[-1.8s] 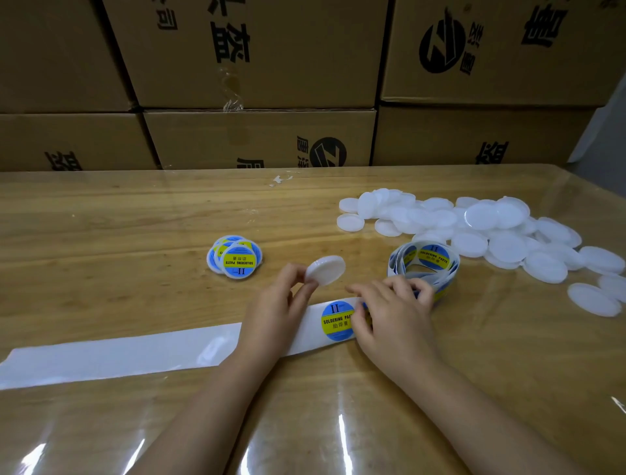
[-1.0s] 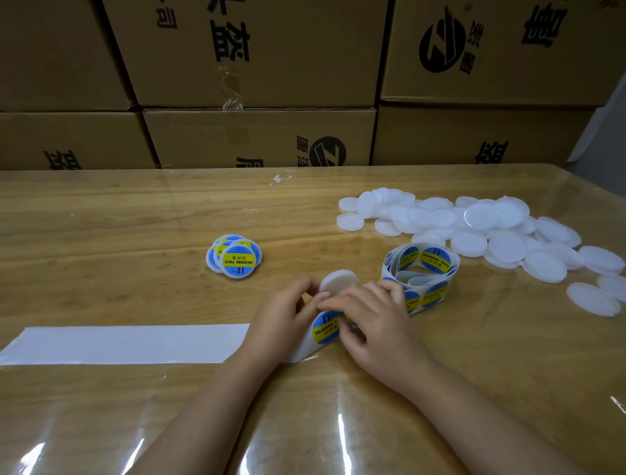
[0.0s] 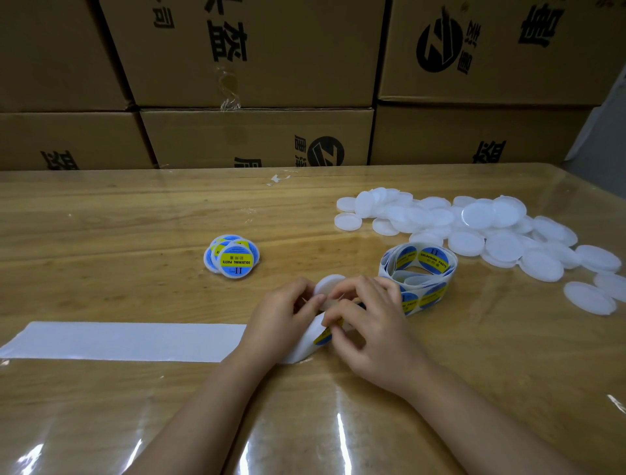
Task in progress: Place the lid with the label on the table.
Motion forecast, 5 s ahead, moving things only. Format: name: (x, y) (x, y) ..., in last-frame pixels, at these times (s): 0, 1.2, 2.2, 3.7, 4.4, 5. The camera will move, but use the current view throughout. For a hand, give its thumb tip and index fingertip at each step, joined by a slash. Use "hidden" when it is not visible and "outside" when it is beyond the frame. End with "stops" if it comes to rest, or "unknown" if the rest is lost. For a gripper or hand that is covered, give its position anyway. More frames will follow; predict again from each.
white round plastic lid: (331, 287) (298, 253) (337, 280) (342, 285) (344, 292) (338, 283)
round blue and yellow label: (326, 334) (352, 294) (352, 280) (344, 285) (345, 292) (339, 283)
left hand: (322, 295)/(320, 302) (286, 260)/(291, 254) (328, 294)/(339, 283) (332, 292)/(341, 286) (336, 296)/(347, 291) (326, 288)/(334, 293)
right hand: (334, 320)/(327, 319) (373, 290)/(371, 287) (370, 276)/(371, 265) (357, 285)/(358, 272) (352, 285)/(364, 273) (352, 284)/(359, 269)

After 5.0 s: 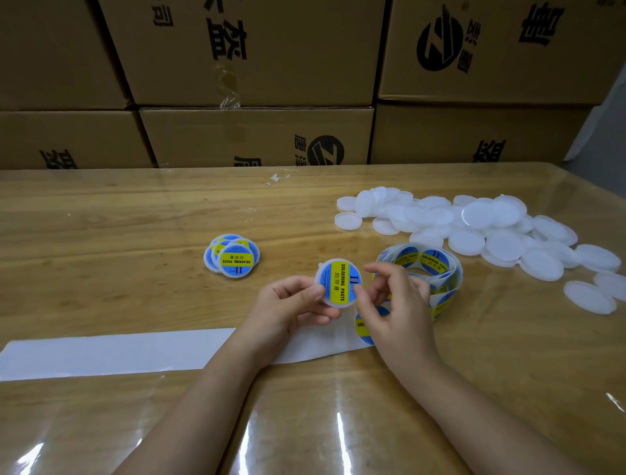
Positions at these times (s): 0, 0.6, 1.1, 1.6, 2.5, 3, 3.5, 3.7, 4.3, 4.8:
white round plastic lid: (338, 283) (354, 304) (353, 314) (347, 310) (323, 326) (336, 295) (335, 295) (332, 299) (326, 318) (336, 290)
round blue and yellow label: (339, 283) (354, 304) (353, 314) (347, 310) (323, 326) (336, 295) (335, 295) (332, 299) (326, 318) (336, 290)
left hand: (327, 288)/(335, 293) (336, 299)/(334, 310) (333, 296)/(337, 314) (327, 285)/(326, 312) (318, 275)/(316, 316) (330, 296)/(333, 282) (330, 290)/(341, 277) (329, 286)/(344, 279) (328, 290)/(341, 299) (326, 290)/(328, 272)
right hand: (353, 284)/(360, 268) (331, 303)/(343, 271) (362, 282)/(353, 291) (317, 316)/(337, 277) (337, 305)/(338, 310) (331, 305)/(338, 272) (345, 296)/(343, 275) (342, 297)/(343, 283) (325, 314)/(325, 288) (337, 301)/(340, 269)

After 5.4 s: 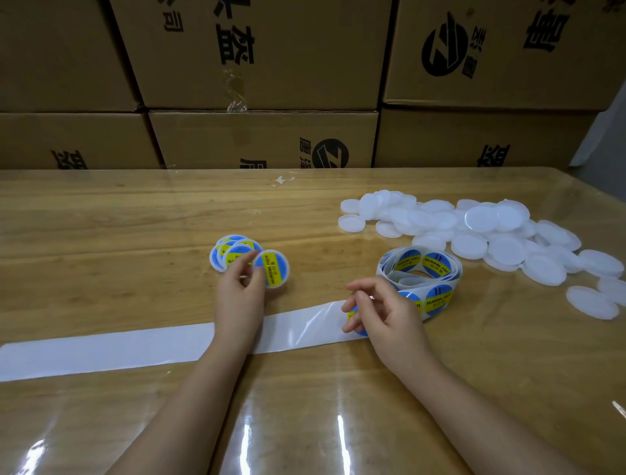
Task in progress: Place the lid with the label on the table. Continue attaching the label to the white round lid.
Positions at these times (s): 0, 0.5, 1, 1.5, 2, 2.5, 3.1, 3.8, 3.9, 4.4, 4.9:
white round plastic lid: (270, 268) (246, 272) stops
white round plastic lid: (469, 246) (469, 246) (469, 246) (469, 246) (469, 246) (463, 266) (459, 271) (467, 248) (427, 241) (330, 290) (331, 283)
round blue and yellow label: (270, 268) (246, 272) stops
left hand: (260, 265)/(262, 250) (252, 276)/(243, 264) (304, 280)/(305, 269) (329, 311)/(339, 310) (320, 310)/(337, 287) (322, 305)/(342, 294) (324, 305)/(342, 294) (324, 303)/(341, 300) (328, 293)/(339, 301) (319, 286)/(322, 270) (330, 294)/(326, 284)
right hand: (358, 294)/(345, 291) (364, 292)/(348, 293) (367, 297)/(355, 287) (382, 283)/(374, 279) (463, 270)/(466, 246) (461, 276)/(464, 274) (455, 270)/(461, 253) (493, 242)/(494, 231) (453, 235)/(453, 232) (357, 294)/(350, 284) (346, 296)/(348, 270)

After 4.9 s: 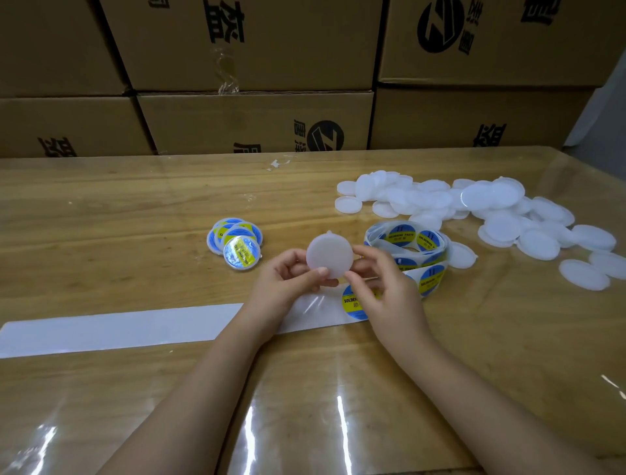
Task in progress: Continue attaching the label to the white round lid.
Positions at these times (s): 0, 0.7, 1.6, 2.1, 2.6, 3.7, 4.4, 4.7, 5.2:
white round plastic lid: (330, 255) (330, 261) (326, 264) (328, 269) (330, 276) (327, 248) (341, 260) (342, 262) (349, 265)
round blue and yellow label: (355, 303) (357, 299) (336, 300) (343, 308) (337, 312) (362, 254) (346, 262) (346, 264) (353, 268)
left hand: (329, 271)/(324, 262) (331, 271)/(316, 275) (321, 261)/(315, 279) (328, 270)/(320, 281) (336, 278)/(323, 282) (316, 262)/(320, 249) (331, 273)/(338, 259) (332, 274)/(339, 260) (343, 277)/(350, 267)
right hand: (345, 273)/(346, 247) (379, 271)/(363, 250) (352, 292)/(332, 274) (358, 294)/(331, 275) (344, 303)/(324, 294) (378, 256)/(379, 246) (364, 264)/(362, 247) (362, 265)/(362, 247) (362, 269)/(365, 249)

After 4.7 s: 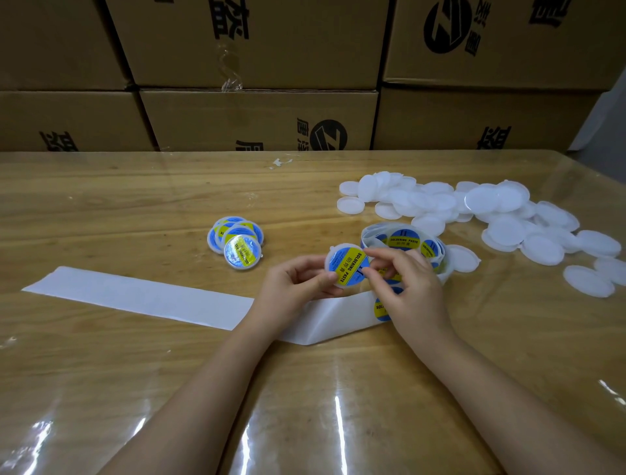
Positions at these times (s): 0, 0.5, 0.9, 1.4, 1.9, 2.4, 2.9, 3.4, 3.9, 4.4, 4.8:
white round plastic lid: (345, 264) (352, 269) (340, 255) (337, 252) (347, 269) (334, 254) (340, 272) (335, 267) (332, 260) (341, 275) (328, 258)
round blue and yellow label: (348, 265) (355, 270) (342, 255) (339, 252) (347, 269) (334, 254) (340, 272) (335, 267) (332, 260) (341, 275) (328, 258)
left hand: (334, 276)/(341, 262) (345, 279)/(353, 269) (329, 268)/(332, 263) (317, 259)/(332, 264) (325, 265)/(338, 275) (311, 253)/(326, 262) (320, 261)/(331, 273) (314, 257)/(328, 267) (311, 253)/(327, 268) (322, 262)/(339, 274) (310, 250)/(325, 264)
right hand: (364, 268)/(364, 249) (363, 271)/(368, 251) (376, 257)/(376, 244) (362, 268)/(347, 264) (356, 257)/(344, 242) (344, 273)/(327, 260) (366, 258)/(352, 245) (364, 260)/(351, 246) (338, 283)/(322, 271) (346, 267)/(333, 250) (344, 279)/(328, 267)

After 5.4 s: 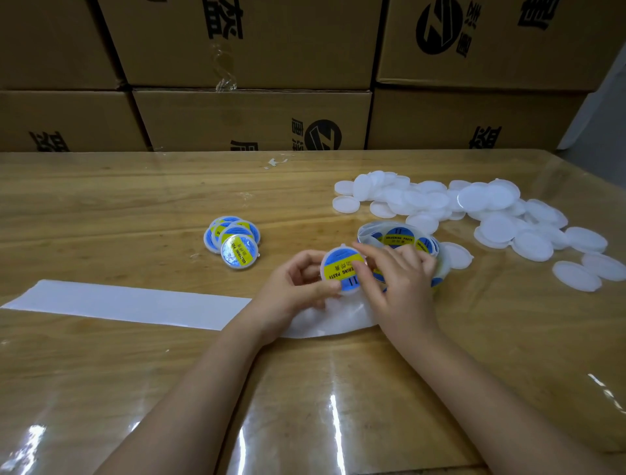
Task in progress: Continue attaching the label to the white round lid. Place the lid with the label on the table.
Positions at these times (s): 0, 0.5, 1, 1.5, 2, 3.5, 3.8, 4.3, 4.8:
white round plastic lid: (343, 269) (337, 270) (342, 276) (244, 252) (260, 241) stops
white round plastic lid: (456, 256) (456, 256) (456, 256) (456, 256) (450, 250) (353, 274) (360, 267) (341, 264) (339, 265)
round blue and yellow label: (343, 269) (337, 270) (342, 276) (244, 252) (260, 241) stops
left hand: (335, 283)/(338, 264) (330, 274)/(335, 260) (335, 277)/(346, 265) (235, 256)/(230, 229) (263, 268)/(268, 259) (318, 247)/(345, 259) (350, 279)/(352, 274) (330, 266)/(317, 268) (333, 272)/(320, 279)
right hand: (353, 258)/(350, 244) (340, 270)/(340, 242) (351, 259)/(348, 250) (476, 238)/(467, 220) (444, 258)/(443, 253) (361, 261)/(359, 254) (378, 249)/(372, 247) (381, 261)/(379, 276) (350, 292)/(350, 291)

